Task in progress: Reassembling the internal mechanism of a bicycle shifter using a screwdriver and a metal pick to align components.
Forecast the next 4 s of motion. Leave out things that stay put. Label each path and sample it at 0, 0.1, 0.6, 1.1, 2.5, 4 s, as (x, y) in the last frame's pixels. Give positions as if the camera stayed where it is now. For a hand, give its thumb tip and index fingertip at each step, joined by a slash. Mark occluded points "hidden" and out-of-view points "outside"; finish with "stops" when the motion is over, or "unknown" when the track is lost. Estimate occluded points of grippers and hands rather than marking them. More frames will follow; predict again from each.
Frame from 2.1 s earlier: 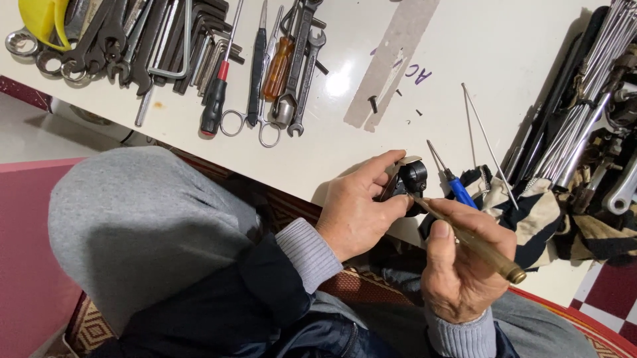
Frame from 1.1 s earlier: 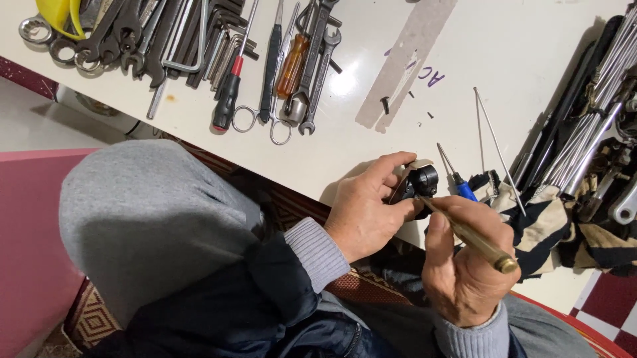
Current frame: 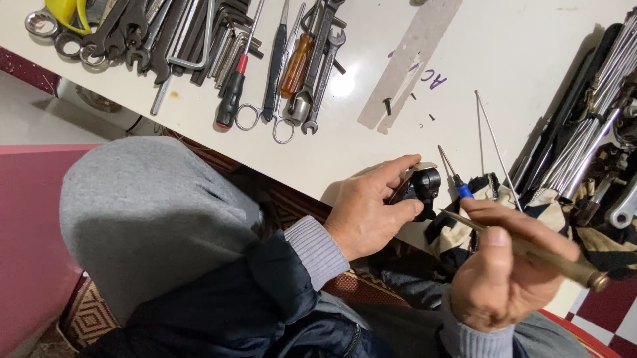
black bicycle shifter mechanism: (420, 188) (419, 189) (425, 200) (434, 198) (432, 204) (431, 192)
screwdriver with translucent tan handle and brass cap: (527, 249) (536, 236) (469, 198) (481, 195) (480, 196) (476, 256)
left hand: (419, 204)/(418, 156) (416, 204)/(419, 157) (420, 215)/(416, 173) (426, 212)/(426, 182) (421, 204)/(428, 187) (427, 197)/(423, 180)
right hand: (496, 230)/(519, 224) (511, 223)/(506, 213) (442, 199)/(455, 218) (459, 198)/(458, 170) (458, 198)/(461, 172) (454, 235)/(466, 227)

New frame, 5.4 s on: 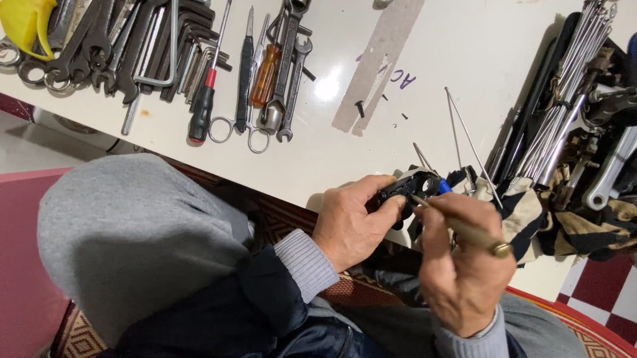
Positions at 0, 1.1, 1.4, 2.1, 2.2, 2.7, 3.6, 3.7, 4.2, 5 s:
black bicycle shifter mechanism: (406, 190) (407, 197) (407, 200) (408, 202) (408, 202) (410, 204) (411, 204) (412, 203) (415, 203) (409, 203)
screwdriver with translucent tan handle and brass cap: (459, 226) (487, 216) (489, 213) (480, 201) (480, 197) (484, 246) (459, 264) (450, 268) (473, 262) (486, 235)
left hand: (401, 197)/(399, 182) (401, 203)/(402, 188) stops
right hand: (432, 214)/(434, 204) (456, 204)/(466, 201) (457, 204)/(469, 199) (446, 192)/(452, 196) (445, 193)/(455, 191) (454, 234)/(468, 227) (433, 239)/(453, 242) (428, 242)/(447, 248) (445, 243)/(467, 239) (453, 212)/(465, 216)

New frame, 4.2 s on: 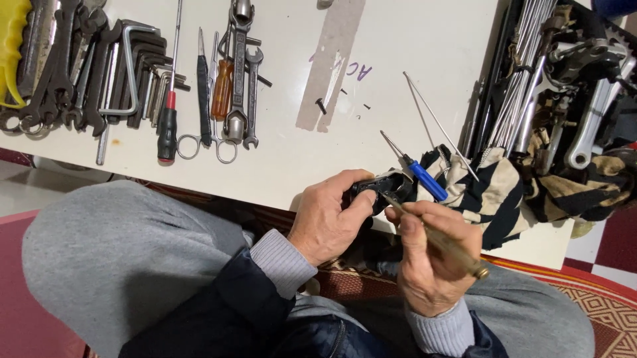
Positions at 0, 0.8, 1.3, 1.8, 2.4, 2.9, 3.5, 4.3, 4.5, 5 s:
black bicycle shifter mechanism: (381, 188) (377, 188) (379, 188) (380, 190) (379, 200) stops
screwdriver with translucent tan handle and brass cap: (436, 237) (443, 208) (395, 247) (436, 227) (447, 186) (444, 198) (427, 253) (416, 261) (414, 260) (417, 255)
left hand: (370, 193)/(373, 181) (370, 194)/(373, 177) (370, 192)/(373, 178) (372, 193)/(374, 178) (369, 199)/(377, 187) (371, 202)/(378, 193) stops
right hand: (408, 221)/(428, 215) (410, 190)/(421, 193) (375, 223)/(398, 229) (413, 210)/(426, 208) (411, 178)/(421, 183) (411, 194)/(417, 192) (397, 239)/(414, 234) (393, 249)/(411, 244) (394, 245)/(412, 245) (393, 247)/(412, 238)

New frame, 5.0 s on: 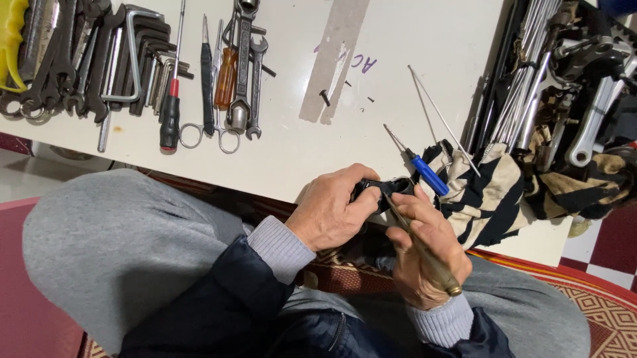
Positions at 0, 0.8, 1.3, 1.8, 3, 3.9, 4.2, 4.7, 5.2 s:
screwdriver with translucent tan handle and brass cap: (420, 246) (453, 224) (454, 194) (425, 243) (415, 252) (455, 225) (452, 217) (453, 213) (450, 212)
right hand: (396, 238)/(416, 228) (426, 215)/(440, 209) (422, 186)/(428, 187) (398, 232)/(411, 221) (385, 241)/(403, 235) (428, 216)/(442, 207) (422, 208)/(437, 203) (421, 204)/(436, 199) (419, 204)/(431, 199)

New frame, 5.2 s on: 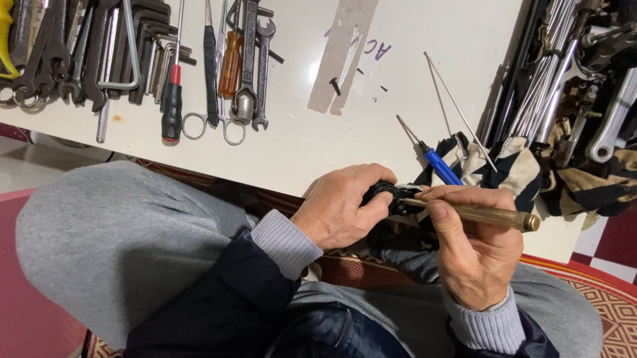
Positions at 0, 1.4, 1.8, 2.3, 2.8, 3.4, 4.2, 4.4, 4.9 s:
black bicycle shifter mechanism: (394, 196) (399, 191) (400, 191) (402, 193) (398, 187) (399, 200) (406, 203) (406, 203) (414, 195)
screwdriver with translucent tan handle and brass cap: (471, 212) (436, 253) (437, 254) (511, 243) (461, 203) (461, 202) (468, 204) stops
left hand: (388, 194)/(392, 185) (390, 188)/(391, 183) (389, 188)/(391, 182) (393, 187)/(396, 181) (390, 174)/(400, 173) (398, 187)/(408, 191) (402, 192)/(409, 196) (403, 190)/(409, 195) (410, 192)/(402, 169)
right hand: (436, 203)/(449, 197) (412, 237)/(434, 236) (411, 241)/(432, 237) (489, 230)/(504, 223) (439, 189)/(432, 168) (435, 184)/(423, 185) (444, 183)/(433, 171) (445, 183)/(433, 169) (461, 183)/(438, 160)

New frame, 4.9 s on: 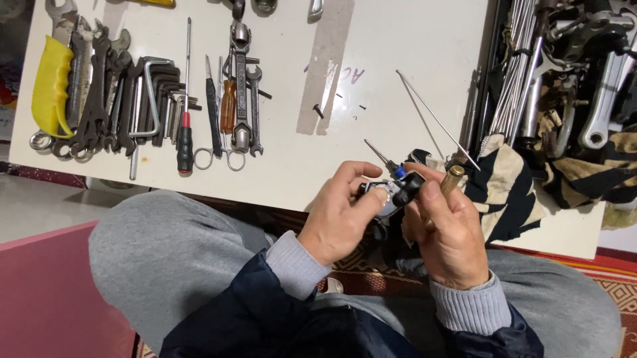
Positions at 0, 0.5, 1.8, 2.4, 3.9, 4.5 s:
black bicycle shifter mechanism: (391, 197) (392, 197) (393, 198) (377, 205) (379, 224) (377, 222)
screwdriver with translucent tan handle and brass cap: (442, 196) (438, 194) (444, 197) (424, 201) (429, 213) (428, 210)
left hand: (386, 194)/(380, 176) (382, 201)/(376, 175) (386, 201)/(380, 190) (379, 207)/(383, 183) (380, 223)/(383, 203) (375, 221)/(379, 205)
right hand: (428, 182)/(410, 164) (410, 196)/(406, 174) (408, 197)/(409, 180) (402, 209)/(394, 191) (398, 214)/(394, 198) (397, 219)/(392, 199)

